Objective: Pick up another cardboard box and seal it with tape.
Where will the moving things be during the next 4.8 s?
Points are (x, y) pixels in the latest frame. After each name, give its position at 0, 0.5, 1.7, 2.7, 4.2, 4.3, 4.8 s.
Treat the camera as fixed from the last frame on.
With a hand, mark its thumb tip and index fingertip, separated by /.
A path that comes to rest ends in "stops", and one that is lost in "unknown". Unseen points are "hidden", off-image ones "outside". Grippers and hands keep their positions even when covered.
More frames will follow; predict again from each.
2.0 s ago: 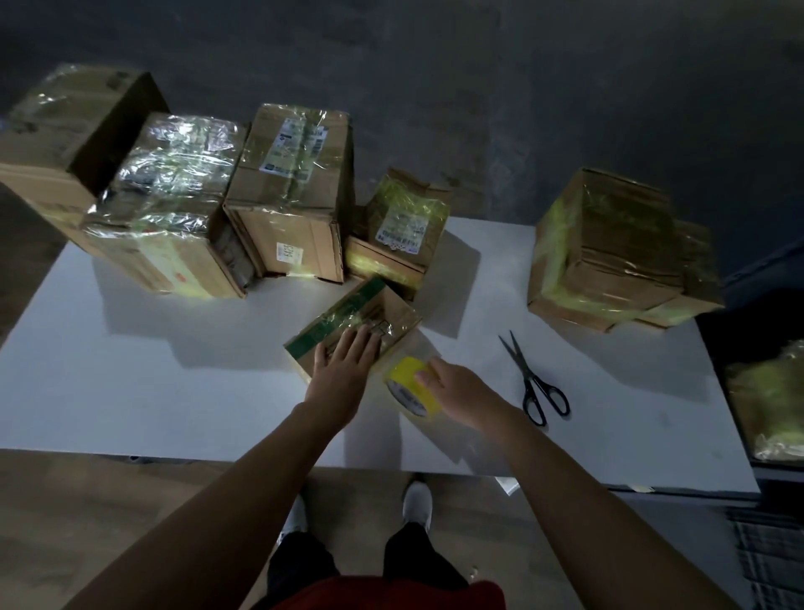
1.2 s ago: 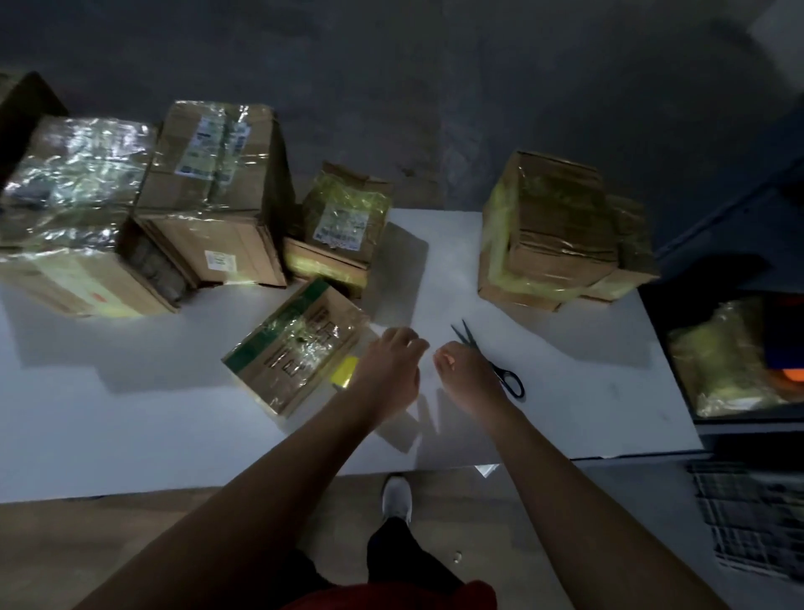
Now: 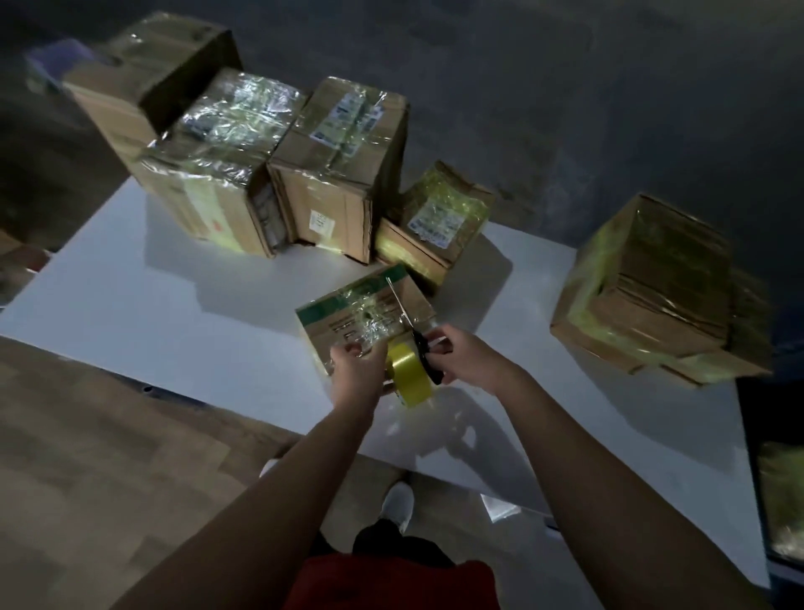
small cardboard box with green stripe: (366, 317) (351, 307) (353, 318) stops
yellow tape roll: (410, 370) (349, 379) (358, 388) (356, 393) (355, 400) (353, 399) (436, 378)
black scissors: (418, 340) (418, 346) (410, 352) (402, 351) (416, 361) (423, 364) (490, 356)
left hand: (385, 339)/(362, 345) (346, 345)/(343, 339) (357, 372)/(333, 339) (356, 377)/(327, 332) (359, 393)/(327, 332) (357, 393)/(327, 331) (433, 372)/(423, 359)
right hand: (419, 357)/(421, 343) (424, 368)/(419, 354) (410, 361)/(421, 359) (399, 369)/(410, 358) (421, 385)/(428, 367) (427, 386)/(430, 366) (468, 376)/(486, 368)

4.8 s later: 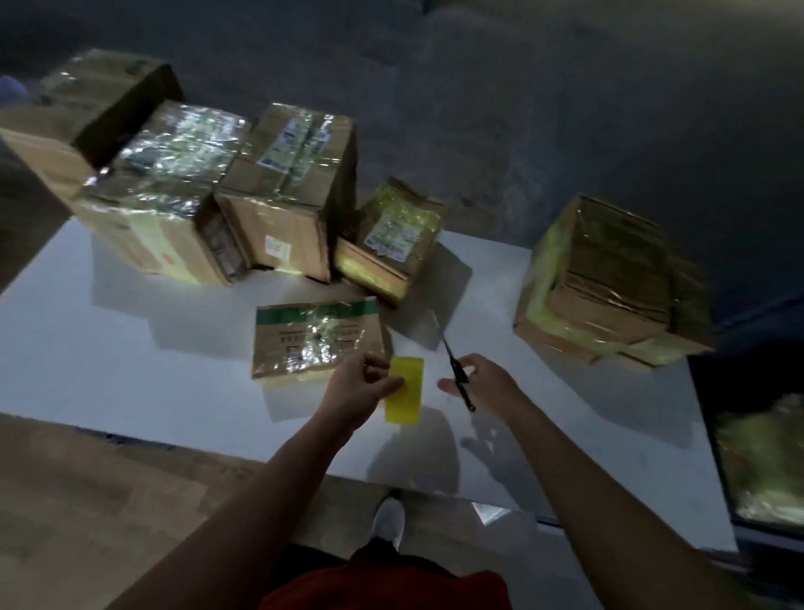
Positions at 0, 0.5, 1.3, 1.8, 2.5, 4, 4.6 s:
small cardboard box with green stripe: (318, 338) (318, 338) (318, 338) (318, 335) (301, 347) (305, 337) (312, 340)
yellow tape roll: (403, 390) (430, 392) stops
black scissors: (454, 362) (475, 383) (474, 390) stops
left hand: (400, 385)/(389, 373) (407, 369)/(413, 375) (389, 355)/(395, 355) (324, 372)/(327, 346) (303, 334)/(284, 298) (290, 314)/(275, 303) (296, 326)/(310, 328)
right hand: (436, 384)/(454, 374) (472, 407)/(484, 400) (444, 361)/(442, 354) (373, 338)/(388, 340) (336, 332)/(353, 312) (307, 312)/(318, 319) (325, 306)/(326, 309)

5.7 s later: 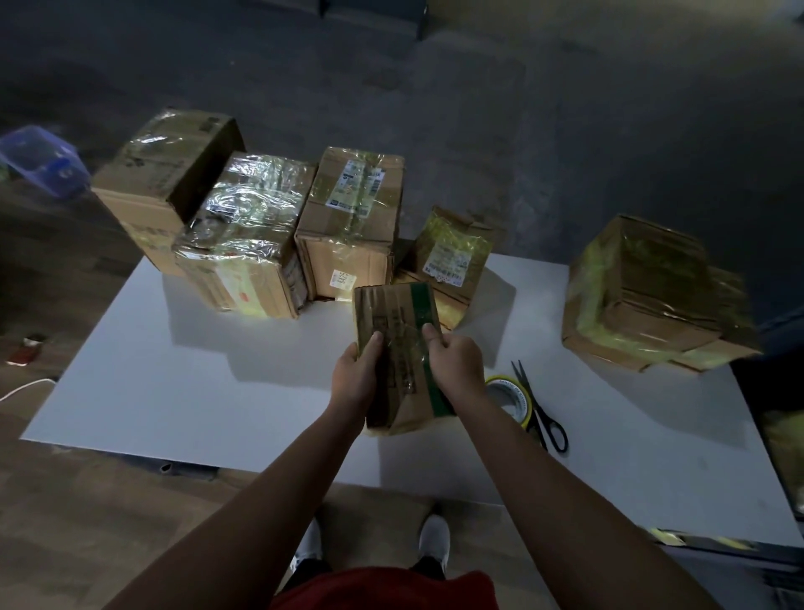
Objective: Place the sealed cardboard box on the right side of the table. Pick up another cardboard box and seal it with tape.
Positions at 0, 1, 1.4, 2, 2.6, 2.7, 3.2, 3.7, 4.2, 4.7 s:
small cardboard box with green stripe: (402, 357) (460, 289) (508, 272) (523, 289) (536, 295) stops
small yellow-taped cardboard box with label: (446, 264) (446, 264) (446, 264) (446, 264) (446, 264) (452, 259) (454, 306) (423, 357) (407, 386) (390, 366)
left hand: (380, 331)/(385, 348) (478, 278)/(481, 295) (546, 266)/(525, 275) (518, 276)/(515, 294) (487, 258)/(484, 248) (455, 258)/(442, 241) (446, 301)/(420, 309) (415, 347)/(380, 345) (394, 372)/(370, 366) (371, 346)/(360, 339)
right hand: (428, 323)/(430, 359) (496, 279)/(478, 285) (554, 283)/(541, 266) (528, 338)/(532, 312) (504, 283)/(504, 291) (484, 267)/(484, 284) (477, 288)/(483, 316) (441, 343)/(465, 363) (442, 361)/(466, 392) (412, 346)/(441, 349)

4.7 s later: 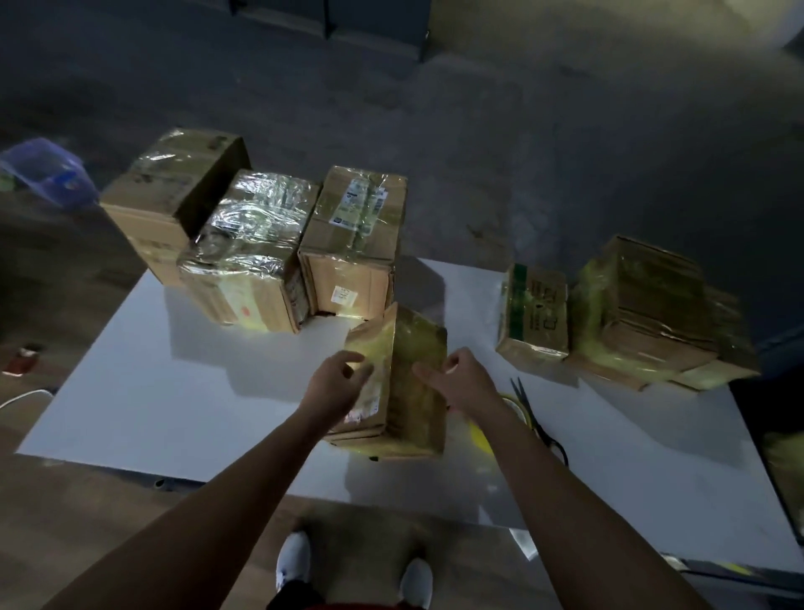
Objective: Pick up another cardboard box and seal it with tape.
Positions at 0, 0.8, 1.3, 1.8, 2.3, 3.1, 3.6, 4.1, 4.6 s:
left hand: (372, 363)/(361, 355) (352, 380)/(356, 391) (376, 369)/(363, 393) (346, 384)/(342, 394) (385, 388)/(360, 388) (375, 417)/(378, 399) (377, 422)/(384, 386) (414, 458)/(420, 441) (457, 436)/(459, 422)
right hand: (413, 362)/(442, 366) (408, 359)/(417, 353) (389, 371)/(431, 379) (410, 376)/(422, 368) (424, 369)/(435, 359) (398, 389)/(412, 346) (399, 388)/(414, 348) (487, 394)/(483, 380) (523, 412)/(522, 409)

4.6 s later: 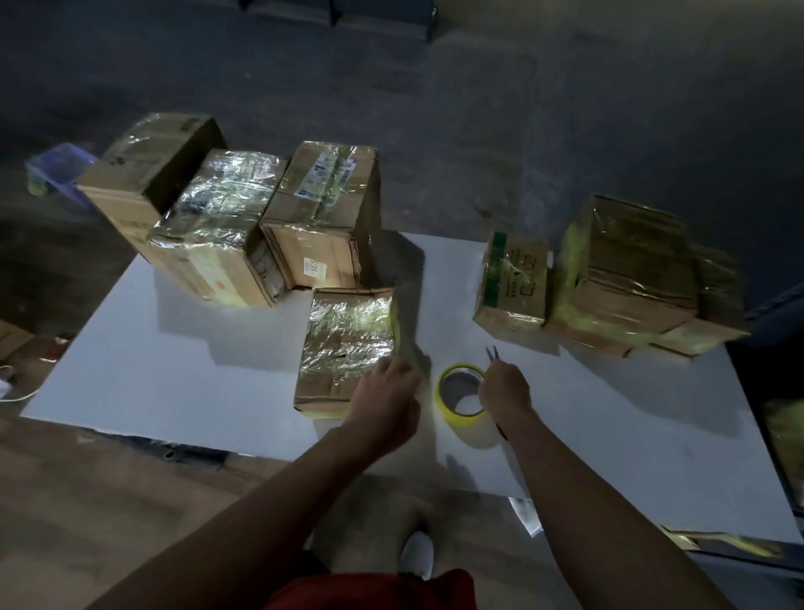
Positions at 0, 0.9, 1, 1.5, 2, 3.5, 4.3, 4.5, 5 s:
yellow tape roll: (461, 395) (372, 315) (358, 314) (343, 304) (354, 322) (351, 324) (343, 320) (337, 327) (315, 326)
left hand: (410, 396)/(416, 384) (362, 282)/(378, 325) (359, 290)/(367, 321) (338, 290)/(347, 322) (329, 305)/(347, 275) (327, 318)/(325, 332) (323, 314)/(319, 322) (315, 329)/(314, 331) (291, 324)/(290, 334)
right hand: (492, 378)/(494, 375) (393, 313)/(397, 303) (380, 315)/(383, 303) (365, 305)/(366, 288) (365, 289)/(365, 282) (367, 282)/(366, 309) (355, 280)/(365, 307) (346, 286)/(358, 314) (324, 284)/(339, 317)

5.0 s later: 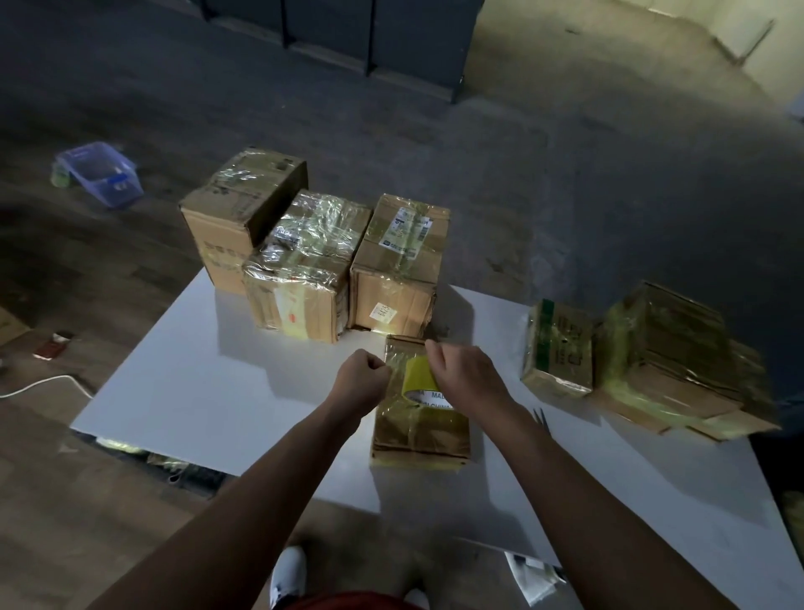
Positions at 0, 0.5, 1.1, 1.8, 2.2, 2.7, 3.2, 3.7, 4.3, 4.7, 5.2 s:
yellow tape roll: (428, 382) (428, 388) (436, 392) (417, 391) (418, 396) (440, 397) (462, 402) (478, 409) (508, 424) (509, 427) (516, 428)
left hand: (386, 372)/(387, 382) (397, 379)/(385, 380) (369, 378)/(366, 383) (375, 395)/(370, 400) (376, 396)/(380, 413) (395, 385)/(384, 390) (406, 389)/(382, 387) (461, 432)/(439, 384) (469, 460)/(448, 395) (471, 478)/(476, 400) (458, 463)/(479, 398)
right hand: (430, 341)/(445, 375) (427, 342)/(440, 378) (425, 361)/(448, 383) (402, 361)/(427, 379) (407, 360)/(430, 379) (436, 372)/(455, 392) (458, 371)/(478, 398) (464, 369)/(491, 396) (498, 392)/(530, 415) (495, 393)/(522, 421) (504, 397)/(532, 422)

